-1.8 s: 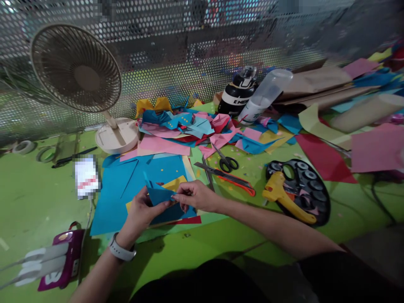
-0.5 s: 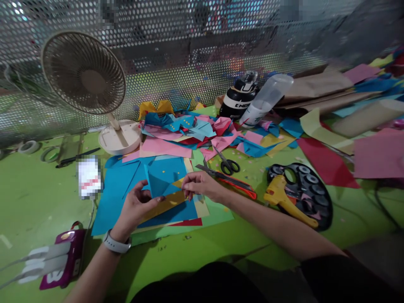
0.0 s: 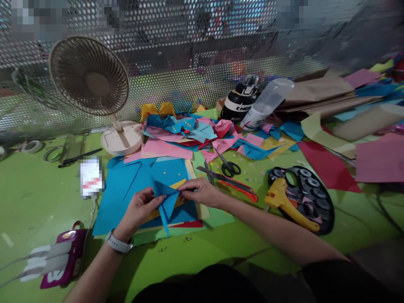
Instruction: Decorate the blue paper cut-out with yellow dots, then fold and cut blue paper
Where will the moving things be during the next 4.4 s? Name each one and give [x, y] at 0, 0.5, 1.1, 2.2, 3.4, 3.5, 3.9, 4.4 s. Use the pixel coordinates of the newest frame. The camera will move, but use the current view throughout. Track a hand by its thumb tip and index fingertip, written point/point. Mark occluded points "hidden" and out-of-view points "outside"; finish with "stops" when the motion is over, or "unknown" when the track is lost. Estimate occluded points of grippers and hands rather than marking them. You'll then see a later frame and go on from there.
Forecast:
folded blue paper: [167, 199] [166, 196] [164, 175] [158, 188] [158, 188] [158, 189] [153, 183] [157, 185]
black-handled scissors: [226, 163] [226, 163] [226, 163] [223, 167] [232, 177] [235, 175] [193, 205] [186, 213]
left hand: [163, 196]/[162, 194] [166, 194]/[162, 193] [157, 186]/[154, 193] [147, 193]/[144, 201] [149, 192]/[145, 200] [148, 192]/[144, 200] [141, 189]/[137, 198] [148, 189]/[143, 198]
right hand: [181, 195]/[176, 193] [176, 192]/[184, 198] [195, 176]/[198, 181] [237, 173]/[237, 170] [237, 180]/[243, 182] [237, 181]/[241, 181] [199, 219]/[204, 211] [188, 231]/[197, 222]

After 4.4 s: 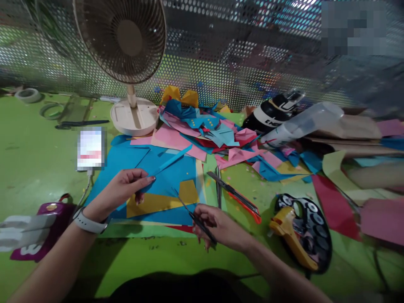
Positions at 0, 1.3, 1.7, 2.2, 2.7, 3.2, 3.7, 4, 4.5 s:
folded blue paper: [167, 178] [169, 179] [168, 178] [168, 180] [172, 183] [175, 187] stops
left hand: [156, 179]/[146, 187] [158, 181]/[147, 190] [158, 181]/[147, 191] [158, 182]/[148, 191] [161, 185]/[151, 193] [165, 189]/[155, 196] stops

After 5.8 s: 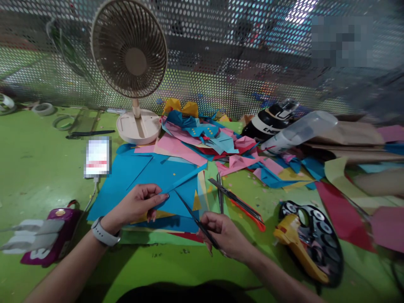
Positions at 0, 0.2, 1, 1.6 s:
folded blue paper: [179, 195] [174, 203] [156, 188] [159, 190]
black-handled scissors: [198, 222] [201, 225] [223, 192] [224, 191]
left hand: [170, 197]/[160, 204] [167, 196]/[159, 201] [153, 183]/[147, 189] [155, 184]/[147, 191]
right hand: [193, 238]/[202, 233] [195, 235]/[205, 232] [230, 206]/[235, 205] [229, 203]/[235, 203]

